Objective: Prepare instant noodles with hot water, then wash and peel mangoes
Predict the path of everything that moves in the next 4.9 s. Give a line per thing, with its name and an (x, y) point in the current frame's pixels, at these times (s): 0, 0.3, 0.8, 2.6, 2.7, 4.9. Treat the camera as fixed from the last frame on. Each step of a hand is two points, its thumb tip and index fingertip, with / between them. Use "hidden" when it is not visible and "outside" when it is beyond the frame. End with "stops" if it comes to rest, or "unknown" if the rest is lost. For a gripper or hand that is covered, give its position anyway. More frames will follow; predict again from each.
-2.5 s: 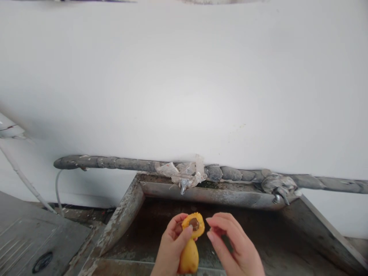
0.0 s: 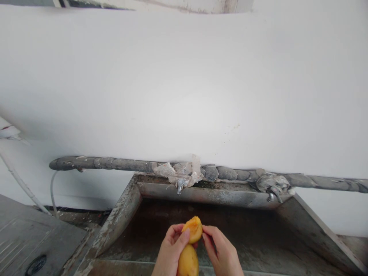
partly eaten yellow fruit: (193, 229) (193, 228) (193, 230) (194, 233) (193, 233) (161, 231)
yellow fruit with dark spots: (188, 261) (188, 261) (182, 257) (183, 259) (182, 258) (153, 260)
left hand: (188, 230)/(186, 229) (189, 231)/(186, 226) (192, 240)/(188, 230) (186, 226)/(193, 234) (185, 226)/(193, 232) (150, 230)/(157, 232)
right hand: (205, 236)/(201, 232) (204, 229)/(200, 228) (199, 231)/(196, 233) (207, 231)/(208, 237) (205, 231)/(206, 235) unknown

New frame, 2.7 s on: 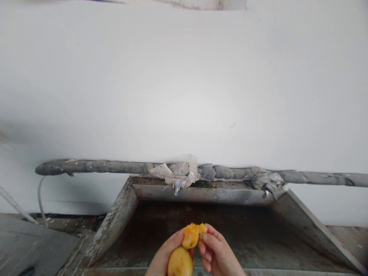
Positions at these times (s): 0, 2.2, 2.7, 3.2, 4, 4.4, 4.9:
partly eaten yellow fruit: (191, 235) (158, 234) (178, 230) (196, 231) (188, 241) stops
yellow fruit with dark spots: (181, 263) (151, 266) (170, 258) (187, 260) outside (174, 274) (172, 274)
left hand: (183, 229)/(191, 234) (147, 235)/(154, 236) (171, 231)/(171, 226) (187, 229)/(187, 225) (186, 244)/(186, 236) (186, 241)/(186, 236) (182, 239)/(184, 236)

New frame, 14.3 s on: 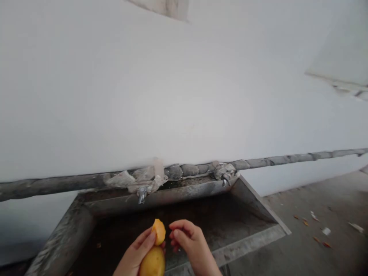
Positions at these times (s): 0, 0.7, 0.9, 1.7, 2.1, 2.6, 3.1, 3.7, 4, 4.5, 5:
partly eaten yellow fruit: (159, 232) (140, 243) (139, 245) (137, 245) (138, 244) (136, 242) (140, 243) (135, 245) (136, 244) (136, 247) (137, 251)
yellow fruit with dark spots: (152, 262) outside outside outside outside outside outside outside outside outside outside
left hand: (152, 237)/(154, 232) (137, 248)/(134, 250) (138, 251)/(131, 253) (140, 250)/(129, 255) (138, 251)/(130, 254) (133, 245)/(138, 246) (132, 248)/(136, 236) (131, 253)/(134, 237) (136, 255)/(137, 236) (138, 256)/(139, 239) (138, 257)/(138, 241)
right hand: (171, 233)/(169, 230) (146, 246)/(146, 247) (145, 246)/(143, 247) (146, 244)/(143, 244) (146, 241)/(145, 246) (150, 241)/(149, 238) (142, 245)/(144, 244) (146, 251)/(142, 250) (146, 247)/(142, 244) (145, 248)/(141, 255) (145, 244)/(147, 250)

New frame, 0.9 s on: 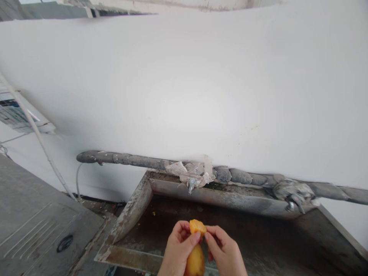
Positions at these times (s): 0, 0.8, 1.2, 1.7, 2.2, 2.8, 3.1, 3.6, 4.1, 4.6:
yellow fruit with dark spots: (195, 261) (194, 257) (194, 257) (189, 255) (191, 255) (191, 255) (193, 257) (190, 258) stops
left hand: (198, 233)/(190, 232) (200, 233)/(189, 232) (198, 233)/(189, 232) (191, 226)/(194, 229) (192, 228)/(192, 219) (193, 232)/(192, 220) (196, 236)/(194, 220) (196, 238)/(195, 223) (197, 239)/(195, 225) (196, 237)/(195, 222)

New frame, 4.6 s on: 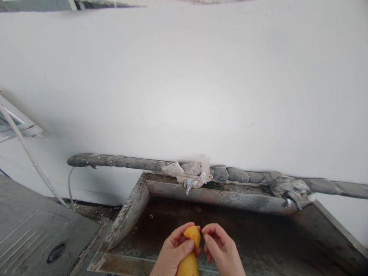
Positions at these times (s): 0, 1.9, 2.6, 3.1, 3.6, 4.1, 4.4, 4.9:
yellow fruit with dark spots: (188, 265) (185, 235) (198, 234) (189, 231) stops
left hand: (193, 241)/(192, 225) (179, 221)/(183, 217) (189, 219)/(208, 234) (186, 228)/(189, 227) (193, 233)/(180, 225) (195, 233)/(183, 227) (190, 226)/(190, 227) (191, 226)/(189, 226)

